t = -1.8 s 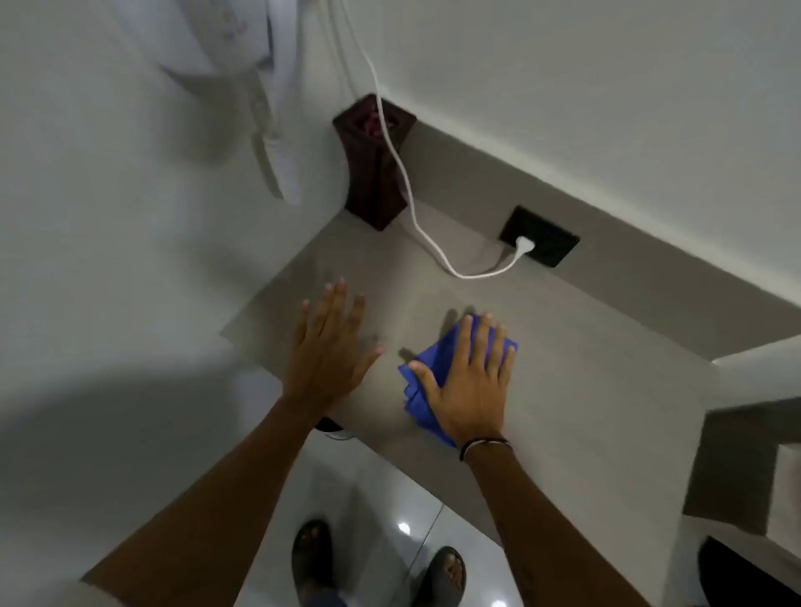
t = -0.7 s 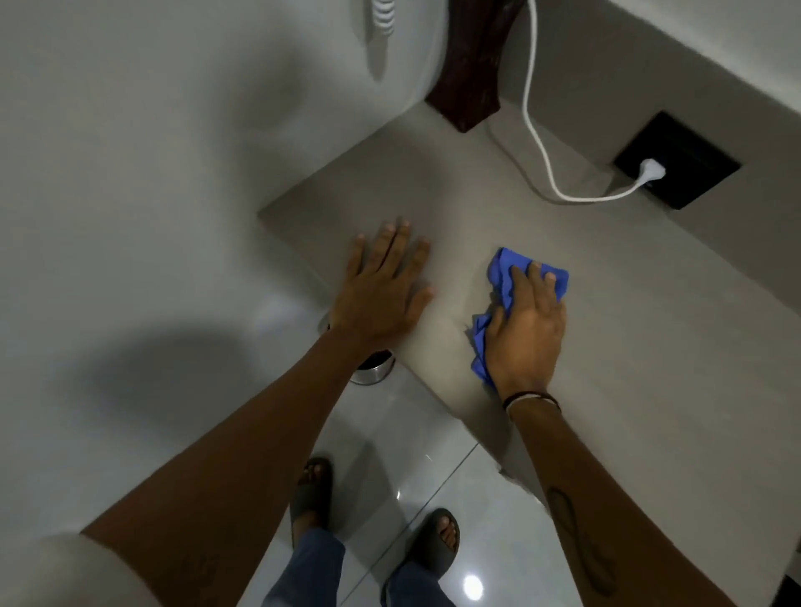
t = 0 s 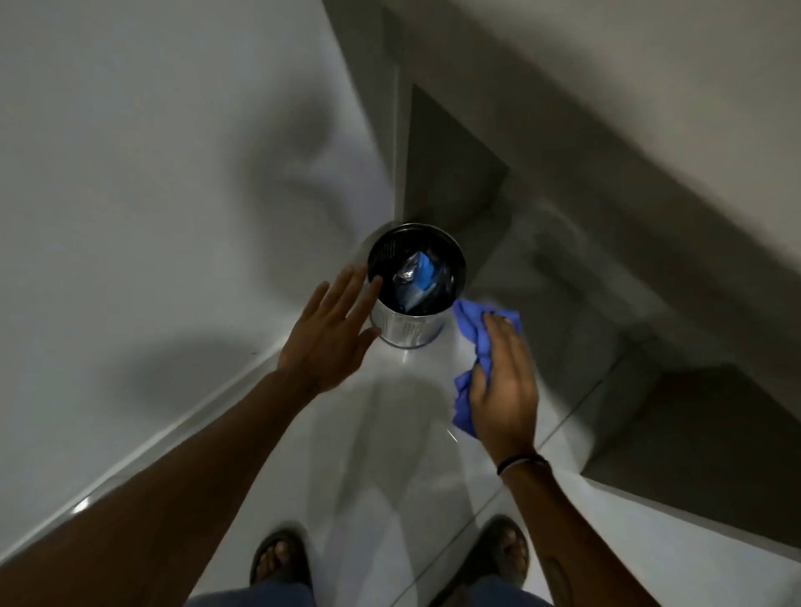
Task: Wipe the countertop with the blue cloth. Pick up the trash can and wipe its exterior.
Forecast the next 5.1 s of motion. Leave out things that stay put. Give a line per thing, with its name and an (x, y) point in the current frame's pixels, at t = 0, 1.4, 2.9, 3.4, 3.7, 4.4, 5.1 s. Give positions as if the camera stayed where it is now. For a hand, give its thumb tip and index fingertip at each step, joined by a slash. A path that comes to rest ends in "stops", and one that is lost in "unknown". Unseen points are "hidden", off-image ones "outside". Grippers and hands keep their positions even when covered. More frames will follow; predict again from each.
blue cloth: (482, 357) (467, 321) (430, 306) (413, 303) (397, 303) (414, 311) (396, 295)
perforated steel trash can: (413, 285) (398, 343) (400, 340) (402, 338) (403, 338) (401, 339) (415, 341)
left hand: (379, 328)/(373, 277) (401, 295)/(383, 307) (385, 276)/(369, 292) (377, 262)/(364, 288) (381, 260)/(366, 280) (376, 260)/(360, 283) (370, 264)/(359, 284)
right hand: (486, 355)/(496, 312) (480, 312)/(480, 290) (431, 306)/(452, 278) (394, 310)/(418, 286) (388, 317)/(398, 290) (399, 315)/(420, 292) (373, 302)/(399, 275)

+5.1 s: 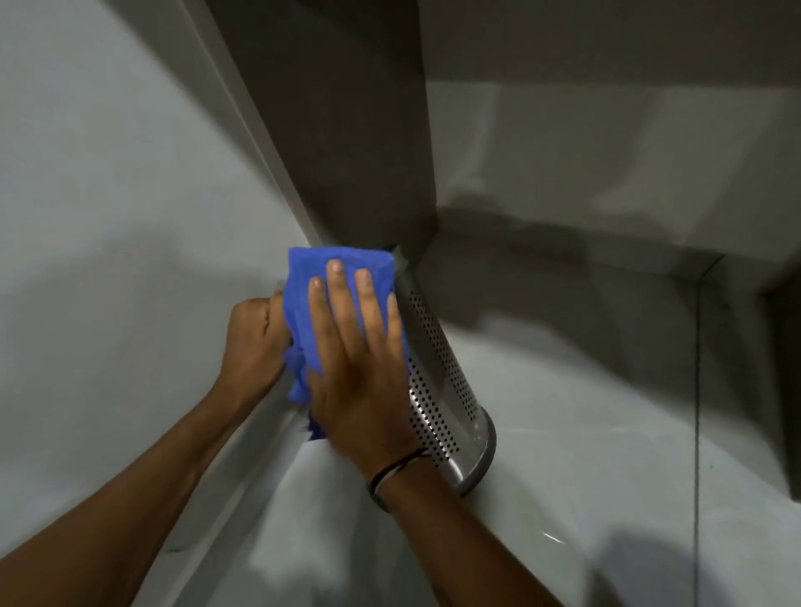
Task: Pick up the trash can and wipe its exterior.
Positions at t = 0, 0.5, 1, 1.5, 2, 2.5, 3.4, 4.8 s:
blue cloth: (340, 319) (373, 291) (405, 315) (393, 301) (371, 283) (427, 354) (463, 388) (467, 407)
perforated steel trash can: (407, 382) (394, 385) (387, 377) (391, 382) (388, 386) (396, 384) (406, 383) (399, 386)
left hand: (287, 299)/(277, 333) (282, 296)/(274, 331) (282, 299)/(286, 337) (282, 298)/(280, 339) (275, 303)/(275, 352) (379, 284)/(342, 314) (346, 272)/(311, 338) (345, 274)/(312, 335)
right hand: (309, 351)/(327, 282) (358, 307)/(386, 258) (395, 319)/(423, 286) (380, 300)/(412, 268) (358, 290)/(388, 250) (428, 349)/(443, 314) (488, 362)/(481, 364) (489, 389)/(475, 380)

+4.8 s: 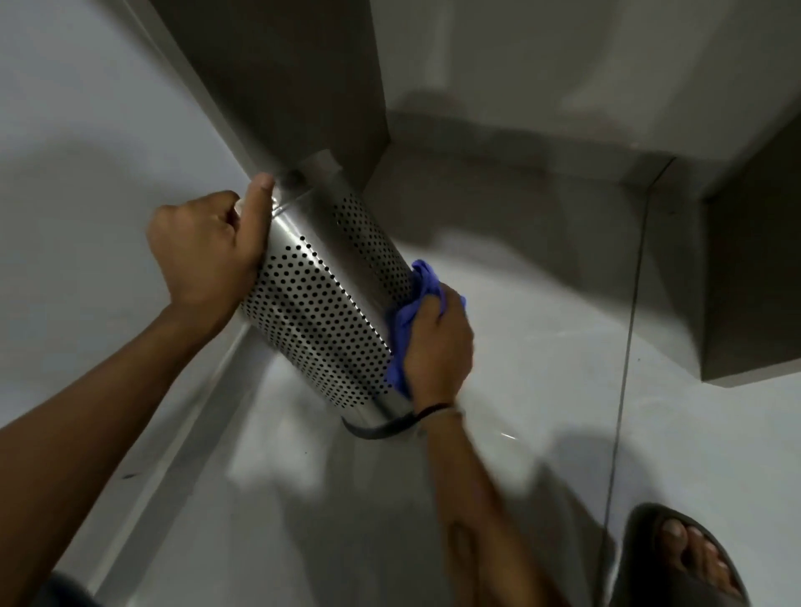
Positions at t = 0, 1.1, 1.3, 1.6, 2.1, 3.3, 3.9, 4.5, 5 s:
blue cloth: (413, 319) (416, 320) (352, 214) (435, 311) (366, 234) (295, 242) (435, 263) (422, 256) (447, 276)
perforated steel trash can: (335, 298) (336, 319) (338, 319) (349, 315) (348, 290) (348, 283) (344, 270) (338, 269) (352, 286)
left hand: (258, 171)/(230, 247) (247, 200)/(261, 258) (251, 198)/(256, 258) (291, 191)/(282, 248) (243, 224)/(250, 289) (243, 201)/(264, 256) (255, 201)/(250, 270) (246, 201)/(240, 267) (314, 216)/(281, 284)
right hand: (434, 299)/(422, 293) (423, 262)/(406, 284) (369, 177)/(359, 156) (456, 271)/(433, 282) (380, 199)/(365, 201) (253, 248)/(282, 197) (442, 274)/(445, 245) (435, 236)/(423, 230) (454, 258)/(442, 256)

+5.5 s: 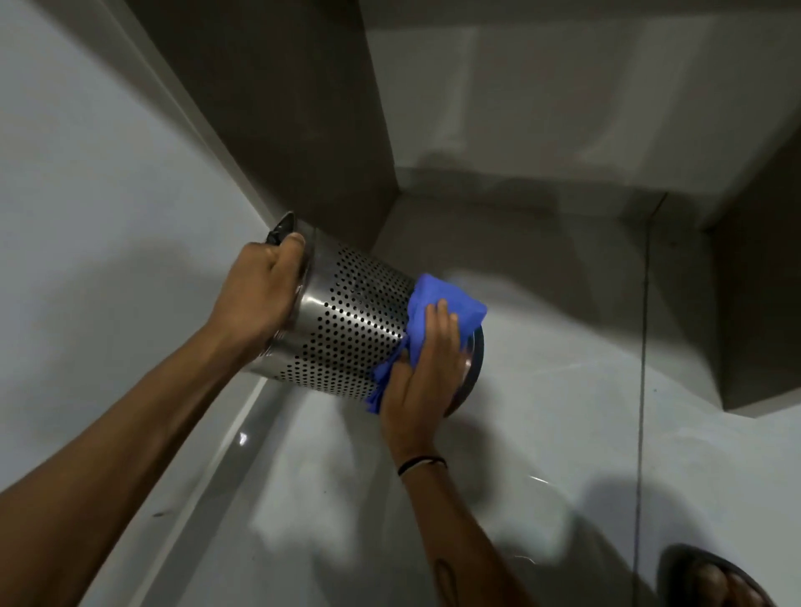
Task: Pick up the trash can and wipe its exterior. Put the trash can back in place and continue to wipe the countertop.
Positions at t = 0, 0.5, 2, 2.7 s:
left hand: (298, 226)/(302, 287) (288, 235)/(285, 295) unknown
right hand: (407, 351)/(429, 309) (403, 330)/(423, 303) unknown

